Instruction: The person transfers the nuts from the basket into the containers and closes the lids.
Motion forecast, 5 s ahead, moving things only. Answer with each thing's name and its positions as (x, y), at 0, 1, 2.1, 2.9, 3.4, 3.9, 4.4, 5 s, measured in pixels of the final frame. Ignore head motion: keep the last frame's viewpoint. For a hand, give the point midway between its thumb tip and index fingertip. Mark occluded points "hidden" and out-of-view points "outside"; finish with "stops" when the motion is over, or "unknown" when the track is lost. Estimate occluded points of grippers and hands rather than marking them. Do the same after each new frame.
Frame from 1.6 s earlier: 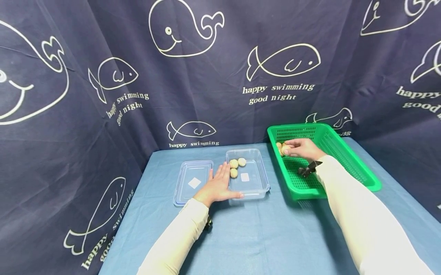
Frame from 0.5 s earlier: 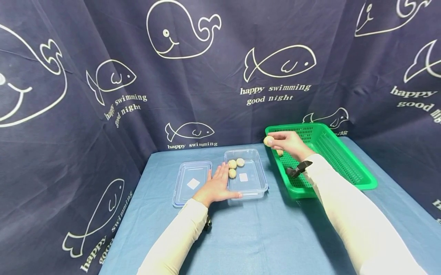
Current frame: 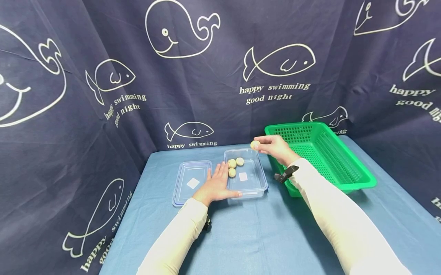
pale round walnut: (255, 145) (241, 155) (239, 166) stops
right hand: (258, 143) (244, 153) (242, 165) (242, 166) (247, 149) (270, 128) (285, 124) (285, 140)

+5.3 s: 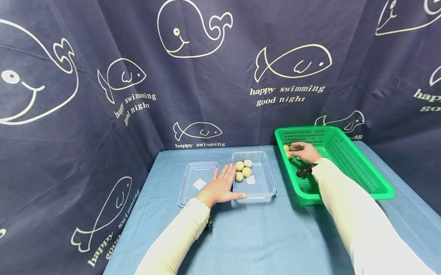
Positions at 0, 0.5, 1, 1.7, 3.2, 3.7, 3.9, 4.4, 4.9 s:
pale round walnut: (289, 154) (290, 156) (291, 151) (289, 143) (263, 143) (255, 150) (256, 155) (256, 161) (257, 162)
right hand: (295, 149) (292, 156) (294, 150) (292, 140) (267, 141) (259, 147) (259, 152) (260, 158) (259, 160)

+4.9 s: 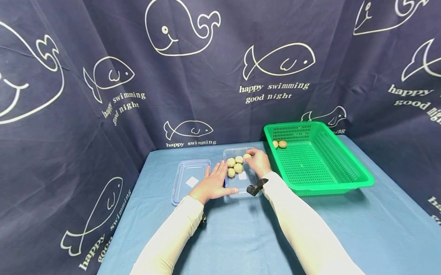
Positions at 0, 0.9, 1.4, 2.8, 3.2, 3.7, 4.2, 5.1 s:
brownish round walnut: (283, 144) (283, 144) (283, 144) (283, 144) (282, 145) (283, 149) (283, 140) (276, 133)
right hand: (250, 156) (252, 141) (268, 121) (287, 139) (285, 144) (286, 149) (285, 140) (278, 133)

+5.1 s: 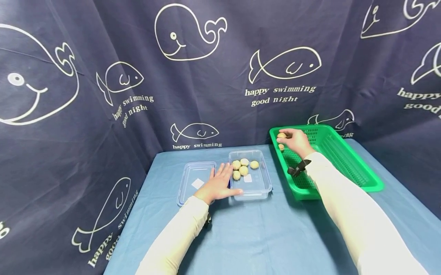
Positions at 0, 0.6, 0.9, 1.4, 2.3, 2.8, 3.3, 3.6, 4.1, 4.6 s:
brownish round walnut: (281, 136) (268, 140) (259, 146) (249, 157) (240, 171) (238, 176) (238, 182) stops
right hand: (284, 135) (270, 139) (261, 145) (250, 155) (241, 171) (239, 178) (238, 176) (244, 164) (268, 131) (286, 127)

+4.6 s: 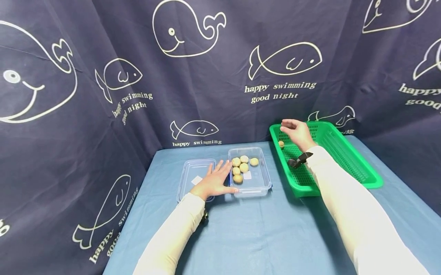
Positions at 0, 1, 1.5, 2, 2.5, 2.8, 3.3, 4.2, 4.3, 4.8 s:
pale round walnut: (281, 144) (281, 144) (283, 150) (282, 144) (282, 135) (279, 135) (270, 138) (256, 151) (255, 153) (249, 160)
right hand: (286, 124) (286, 142) (285, 150) (285, 143) (285, 135) (281, 134) (273, 138) (259, 151) (258, 152) (253, 160)

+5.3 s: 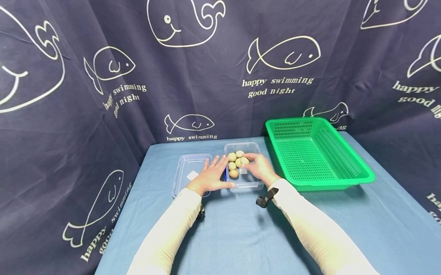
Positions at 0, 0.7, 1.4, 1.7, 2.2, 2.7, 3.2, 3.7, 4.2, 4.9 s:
clear plastic lid with blue rim: (192, 176) (192, 176) (192, 176) (192, 176) (192, 176) (194, 177) (193, 173) (193, 164) (204, 159) (224, 154)
left hand: (236, 171) (236, 171) (206, 156) (188, 152) (178, 156) (180, 162) (177, 165) (177, 159) (186, 155) (206, 149)
right hand: (247, 160) (245, 160) (239, 142) (222, 144) (211, 156) (214, 168) (216, 161) (216, 154) (227, 147) (248, 142)

